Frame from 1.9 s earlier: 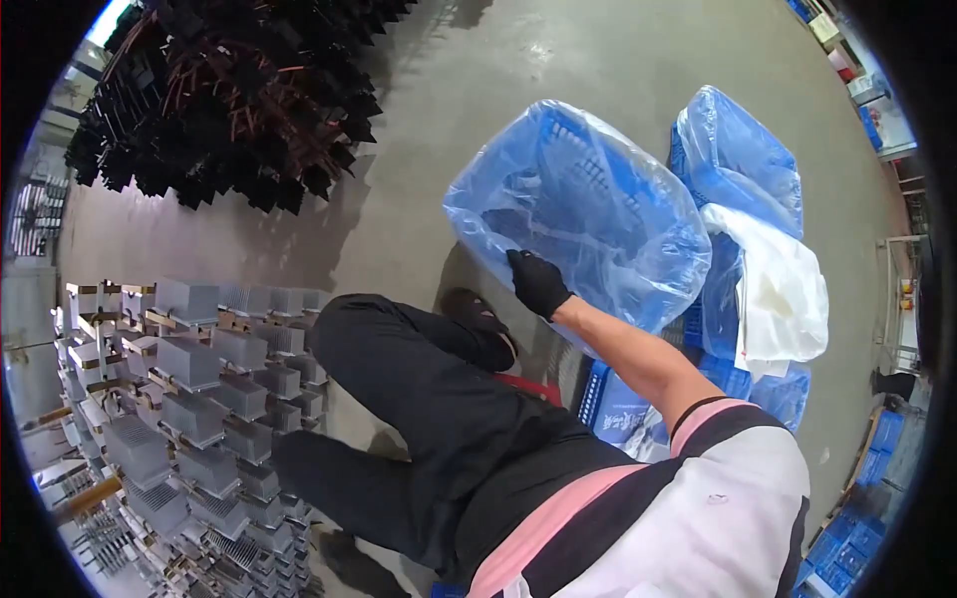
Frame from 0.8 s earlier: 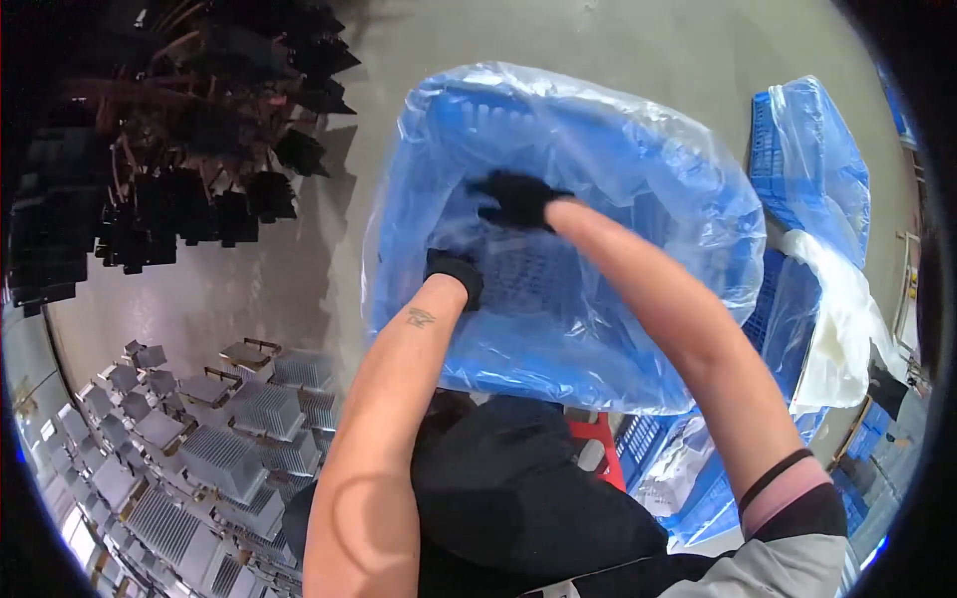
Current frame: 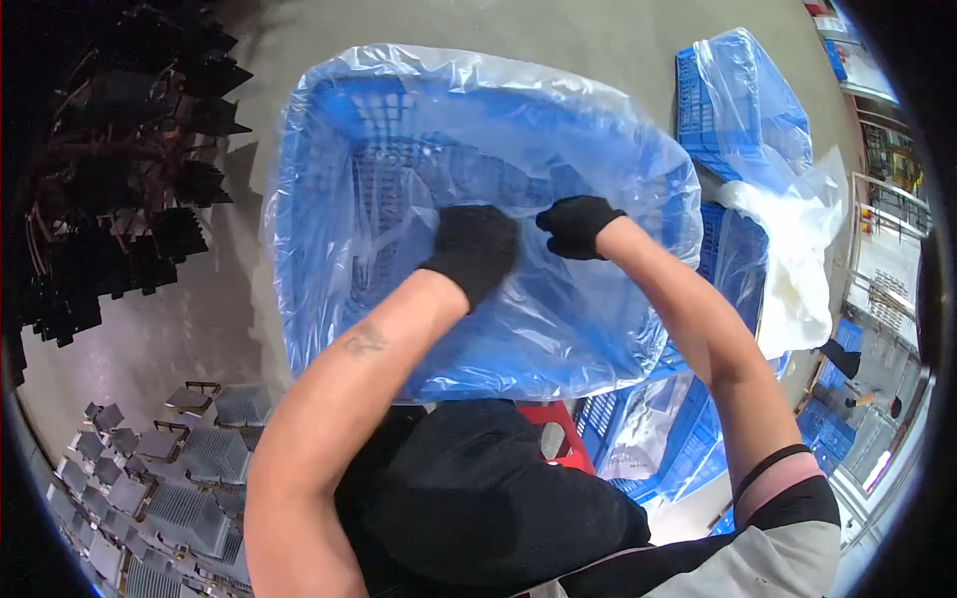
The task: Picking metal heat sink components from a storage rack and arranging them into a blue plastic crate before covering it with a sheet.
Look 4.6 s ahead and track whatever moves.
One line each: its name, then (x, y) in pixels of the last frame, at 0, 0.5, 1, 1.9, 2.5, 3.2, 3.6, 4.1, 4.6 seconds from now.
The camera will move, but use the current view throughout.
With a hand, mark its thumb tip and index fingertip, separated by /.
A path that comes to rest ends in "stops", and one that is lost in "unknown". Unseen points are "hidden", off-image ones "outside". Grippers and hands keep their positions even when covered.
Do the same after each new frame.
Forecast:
clear plastic crate liner: (486, 224) (501, 227) (492, 215) (475, 215) (457, 237) (486, 221) (486, 217) (466, 230) (468, 223)
left hand: (513, 250)/(498, 240) (523, 334)/(522, 317) (523, 270)/(511, 247) (460, 262)/(457, 221) (406, 312)/(391, 294) (427, 310)/(404, 284) (434, 302)/(422, 273) (533, 346)/(545, 342) (517, 337)/(534, 329)
right hand: (550, 244)/(546, 230) (575, 203)/(585, 190) (566, 276)/(572, 245) (525, 259)/(517, 244) (398, 152)/(379, 123) (573, 203)/(572, 192) (574, 192)/(571, 173) (549, 196)/(544, 180) (530, 264)/(537, 247)

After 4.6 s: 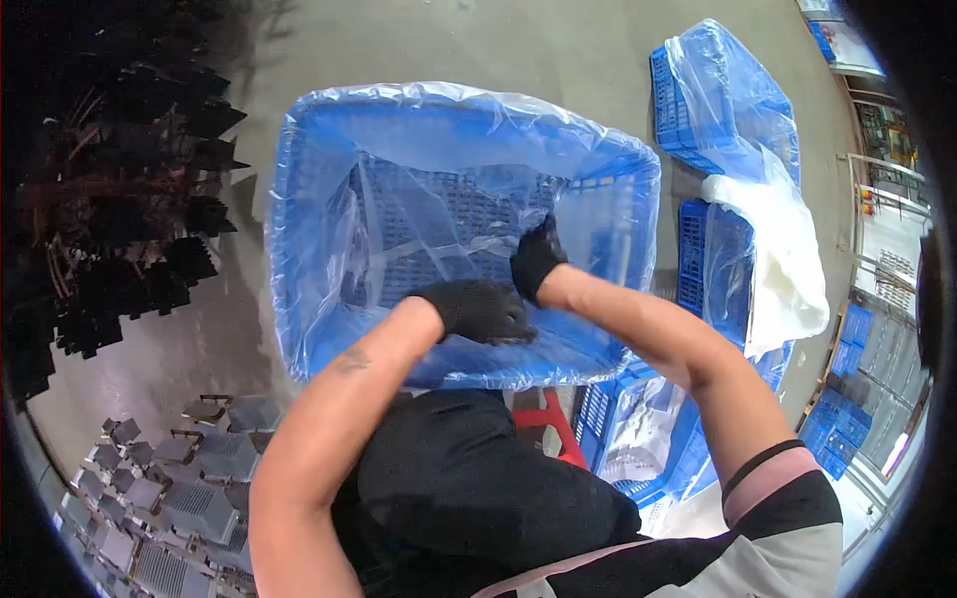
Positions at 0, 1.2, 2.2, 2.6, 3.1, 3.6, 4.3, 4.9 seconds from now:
finned metal heat sink: hidden outside hidden outside (386, 301) (379, 151) (372, 170) hidden
left hand: (507, 339)/(524, 332) outside unknown
right hand: (523, 272)/(530, 255) outside outside outside (431, 310)/(408, 244) (396, 155)/(376, 125) (393, 165)/(373, 150) (273, 292)/(230, 270)

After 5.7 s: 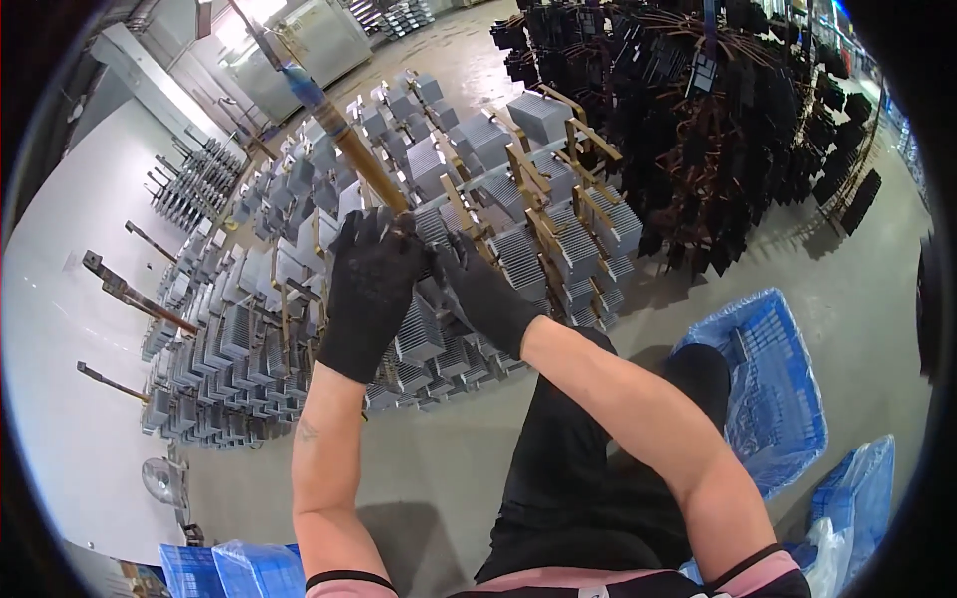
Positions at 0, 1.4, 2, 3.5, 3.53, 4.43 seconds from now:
finned metal heat sink: (434, 232) (735, 359) (728, 346) hidden hidden hidden
left hand: (393, 262)/(422, 227) (609, 353)/(607, 322) (610, 367)/(609, 335) (372, 364)/(355, 365) (372, 364)/(357, 365) (364, 358)/(361, 352)
right hand: (429, 268)/(431, 257) (732, 378)/(746, 359) (728, 356)/(727, 339) (633, 337)/(627, 325) stops

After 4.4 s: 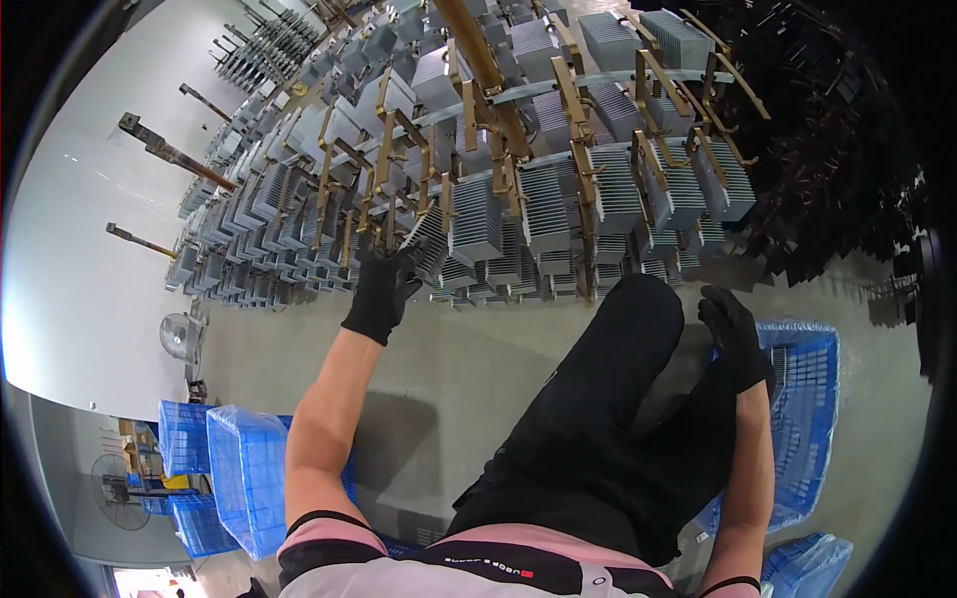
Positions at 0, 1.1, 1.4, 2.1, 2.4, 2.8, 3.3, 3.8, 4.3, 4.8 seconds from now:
finned metal heat sink: (426, 244) (431, 250) (435, 239) (443, 228) (439, 233) (442, 237) (440, 237) (448, 252) (430, 335) (642, 362)
left hand: (410, 239)/(409, 231) (409, 254)/(417, 246) (403, 247)/(411, 236) (412, 243)/(419, 232) (413, 243)/(420, 233) (410, 235)/(427, 236) (415, 248)/(416, 235) (417, 242)/(422, 239) (386, 265)/(397, 247) (619, 333)/(633, 300)
right hand: (707, 308)/(704, 293) (436, 251)/(432, 258) (437, 247)/(433, 248) (433, 255)/(435, 247) (430, 265)/(433, 249) (450, 264)/(441, 247) (441, 266)/(440, 236) (446, 287)/(452, 238) (449, 374)/(443, 302) (630, 429)/(693, 355)

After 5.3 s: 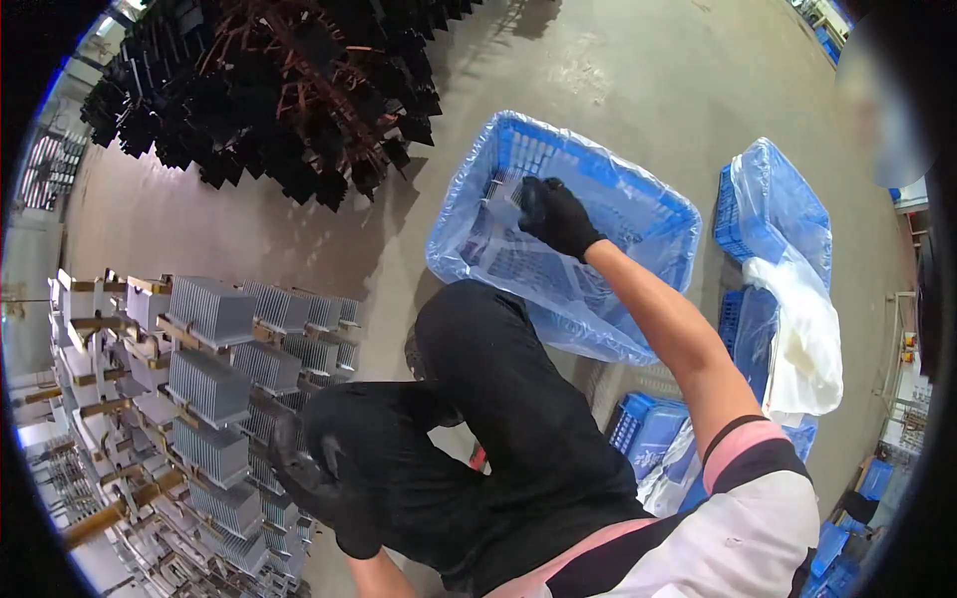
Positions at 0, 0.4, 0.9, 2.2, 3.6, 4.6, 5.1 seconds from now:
finned metal heat sink: hidden hidden hidden (236, 515) (234, 517) (434, 261) (490, 241)
left hand: (326, 440)/(286, 419) (357, 423)/(319, 406) (350, 442)/(320, 437) (249, 525)/(244, 516) (245, 529)/(226, 515) (427, 443)/(350, 436) (352, 425)/(314, 415)
right hand: (527, 219)/(526, 178) (501, 226)/(491, 201) (520, 219)/(505, 201) (347, 352)/(323, 344) (351, 343)/(334, 324) (472, 335)/(489, 217) (499, 256)/(490, 231)

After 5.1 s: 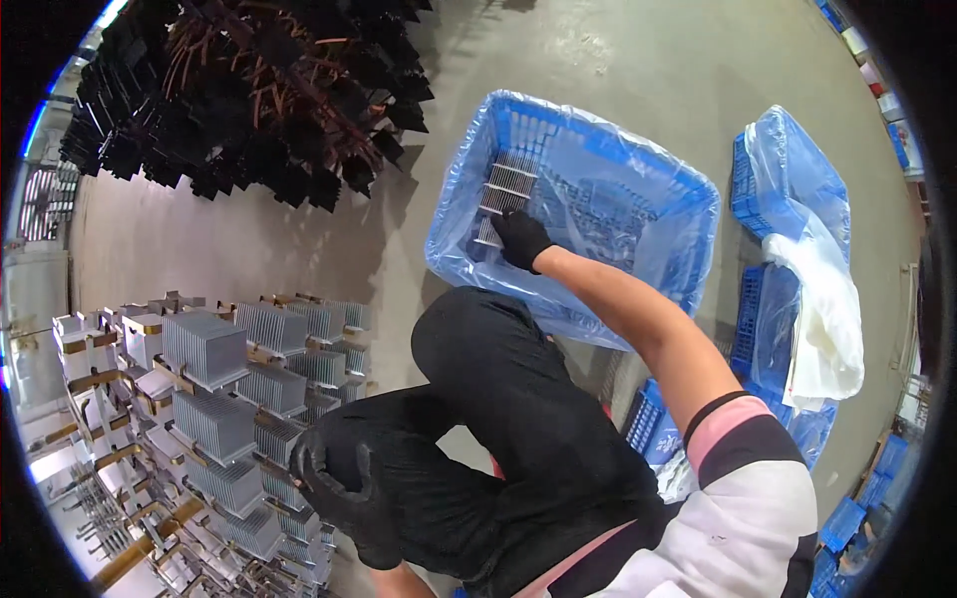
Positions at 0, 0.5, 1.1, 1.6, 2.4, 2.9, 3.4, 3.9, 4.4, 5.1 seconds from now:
finned metal heat sink: (240, 542) (240, 542) (240, 542) (240, 542) (273, 545) (304, 547) (498, 238) (482, 247) (490, 242) hidden
left hand: (359, 447)/(320, 441) (358, 449)/(323, 444) (328, 576)/(332, 574) (269, 542)/(266, 535) (290, 560)/(267, 543) (309, 545)/(261, 503) (343, 444)/(300, 431) (356, 432)/(310, 423) (354, 433)/(315, 424) (339, 572)/(342, 572)
right hand: (504, 245)/(493, 219) (498, 234)/(484, 218) (437, 227)/(422, 206) (328, 543)/(288, 507) (296, 517)/(287, 492) (380, 525)/(322, 466) (518, 260)/(509, 231) (484, 253)/(475, 240) (499, 248)/(487, 234) (375, 440)/(347, 432)

